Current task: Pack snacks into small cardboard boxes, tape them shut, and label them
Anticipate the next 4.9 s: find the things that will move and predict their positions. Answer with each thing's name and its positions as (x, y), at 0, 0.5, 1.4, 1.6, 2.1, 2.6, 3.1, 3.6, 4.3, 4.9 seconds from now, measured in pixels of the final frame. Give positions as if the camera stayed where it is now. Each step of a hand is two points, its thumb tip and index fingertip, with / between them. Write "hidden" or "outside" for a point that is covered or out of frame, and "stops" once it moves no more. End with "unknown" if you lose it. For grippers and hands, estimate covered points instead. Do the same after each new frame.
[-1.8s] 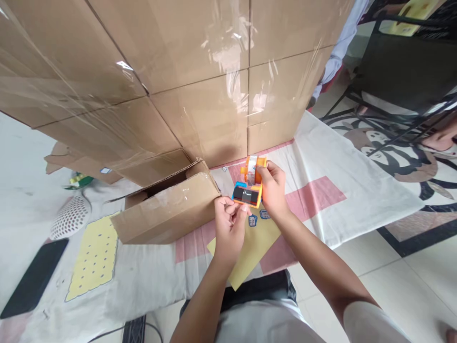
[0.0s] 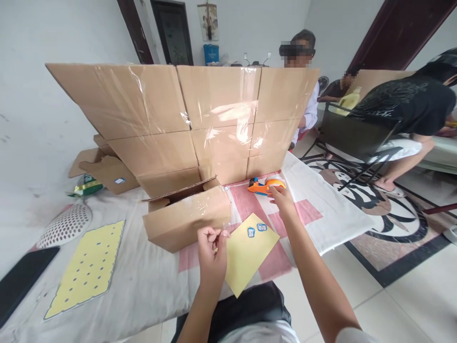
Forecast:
small cardboard box: (187, 215) (187, 215) (191, 209) (191, 210) (191, 206) (182, 211) stops
strip of clear tape: (226, 232) (227, 229) (200, 194) (199, 197) (206, 195) hidden hidden hidden hidden hidden
small blue and white label sticker: hidden hidden hidden hidden hidden hidden hidden (247, 222) (250, 236) (237, 199)
left hand: (225, 231)/(215, 235) (223, 237)/(210, 238) (202, 220)/(203, 201) (202, 220)/(203, 201) (209, 216)/(203, 200) (250, 239)/(247, 228) (248, 234)/(247, 229) (243, 228)/(247, 226) (244, 237)/(248, 236) (212, 229)/(205, 208)
right hand: (267, 184)/(266, 190) (231, 220)/(231, 228) (201, 192)/(203, 195) (203, 193)/(204, 193) (235, 192)/(236, 195) (262, 228)/(259, 223) (263, 230)/(255, 226) (264, 227)/(261, 230) (256, 235)/(256, 240) (240, 196)/(240, 201)

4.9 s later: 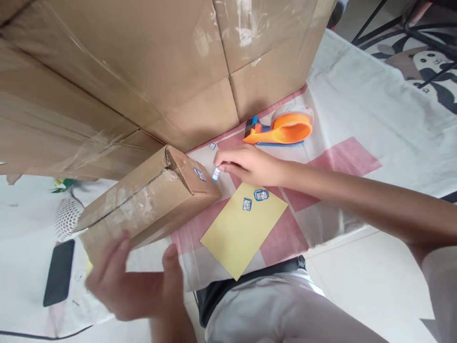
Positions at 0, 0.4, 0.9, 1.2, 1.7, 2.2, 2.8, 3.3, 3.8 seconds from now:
small cardboard box: (146, 203) (153, 196) (152, 194) (149, 193) (150, 193) (151, 195) (148, 202) hidden hidden
small blue and white label sticker: (216, 174) (201, 173) (199, 174) (194, 169) (196, 172) (195, 171) hidden hidden hidden
left hand: (177, 237)/(129, 235) (179, 220)/(130, 197) (176, 220)/(140, 196) (173, 220)/(148, 197) (178, 221)/(149, 199) (179, 218)/(148, 195) (167, 223)/(142, 210) (135, 277)/(136, 276) (157, 248)/(160, 245)
right hand: (221, 169)/(224, 177) (202, 171)/(206, 177) (213, 186)/(195, 176) (209, 197)/(190, 166) (209, 196)/(191, 173) (205, 197)/(194, 172) (198, 225)/(175, 150) unknown

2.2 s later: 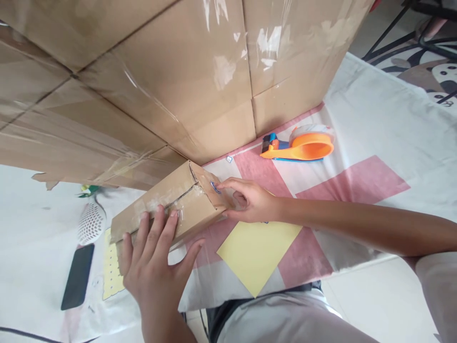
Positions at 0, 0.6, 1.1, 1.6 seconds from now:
small cardboard box: (171, 208) (166, 222) hidden hidden
left hand: (198, 233)/(174, 211) (189, 238)/(170, 226) (155, 291)/(156, 291) (175, 262)/(178, 259)
right hand: (225, 213)/(214, 187) (217, 241)/(198, 167) unknown

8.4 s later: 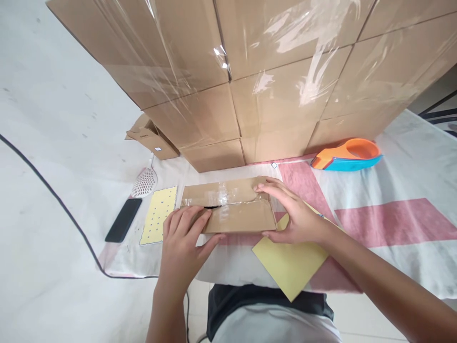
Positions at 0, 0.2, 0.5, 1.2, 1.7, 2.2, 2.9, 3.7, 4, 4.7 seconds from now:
orange and blue tape dispenser: (347, 155) (347, 155) (347, 155) (345, 157) (340, 156) (344, 187) (331, 205) (342, 185) (338, 189) (351, 197)
left hand: (219, 229)/(211, 214) (218, 228)/(209, 210) (237, 232)/(232, 206) (244, 235)/(238, 209) (247, 245)/(253, 235) (314, 284)/(337, 287) (336, 237)/(308, 191) (316, 219)/(304, 210) (314, 220)/(306, 213) (319, 224)/(321, 223)
right hand: (261, 233)/(253, 188) (262, 233)/(256, 185) (270, 237)/(262, 186) (368, 151)/(369, 147) (360, 155)/(362, 146) (386, 170)/(364, 158) (389, 183)/(365, 181) (390, 177)/(407, 176) (391, 170)/(379, 169) (416, 180)/(402, 162)

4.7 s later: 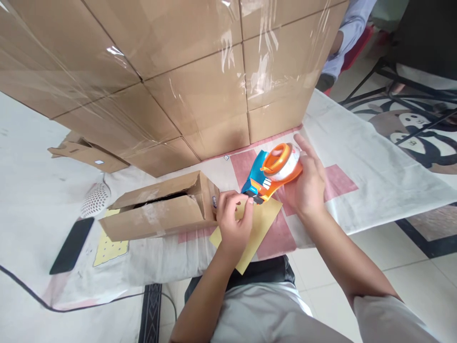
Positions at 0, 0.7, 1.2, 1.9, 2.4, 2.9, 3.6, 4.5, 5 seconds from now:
orange and blue tape dispenser: (272, 172) (270, 177) (272, 188) (284, 195) (271, 173) (265, 169) (268, 173) (292, 149) (271, 148)
strip of clear tape: hidden hidden hidden hidden hidden hidden (259, 205) (262, 205) (243, 209)
left hand: (249, 200)/(251, 199) (260, 200)/(263, 202) (258, 201)/(254, 192) (265, 204)/(261, 198) (254, 198)/(248, 196) (252, 200)/(241, 204) (256, 209)/(243, 218) (258, 202)/(247, 207) (237, 220)/(230, 226)
right hand: (300, 149)/(295, 137) (294, 154)/(291, 149) (277, 166)/(289, 154) (287, 196)/(286, 196) (272, 163)/(284, 176) (270, 145)/(277, 167) (273, 148)/(284, 170) (297, 138)/(300, 154) (236, 216)/(241, 221)

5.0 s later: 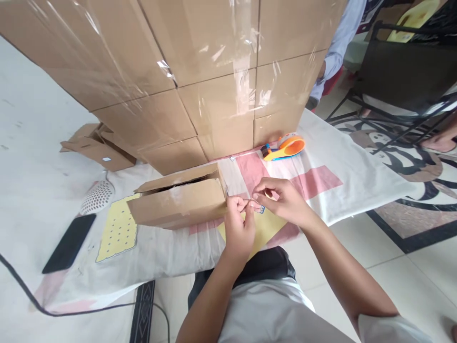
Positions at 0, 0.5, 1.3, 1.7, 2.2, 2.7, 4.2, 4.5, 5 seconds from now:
small cardboard box: (180, 198) (180, 198) (184, 194) (185, 194) (186, 193) (178, 193) (197, 181) stops
yellow label backing sheet: (263, 229) (263, 229) (263, 229) (263, 229) (263, 229) (263, 229) (253, 253) (253, 254) (256, 246)
strip of clear tape: (252, 200) (250, 155) (191, 181) (194, 185) (203, 181) (203, 181) hidden hidden hidden
left hand: (252, 203)/(246, 208) (232, 222)/(221, 231) (197, 205)/(176, 185) (196, 205)/(186, 190) (196, 205)/(187, 191) (215, 210)/(204, 192) (256, 205)/(258, 208) (258, 205)/(262, 205) (265, 207)/(266, 201)
right hand: (253, 197)/(256, 202) (239, 152)/(246, 161) (179, 178)/(184, 183) (189, 178)/(190, 184) (200, 158)/(205, 139) (257, 182)/(255, 182) (267, 201)/(265, 206) (267, 205)/(267, 208) (269, 203)/(271, 205)

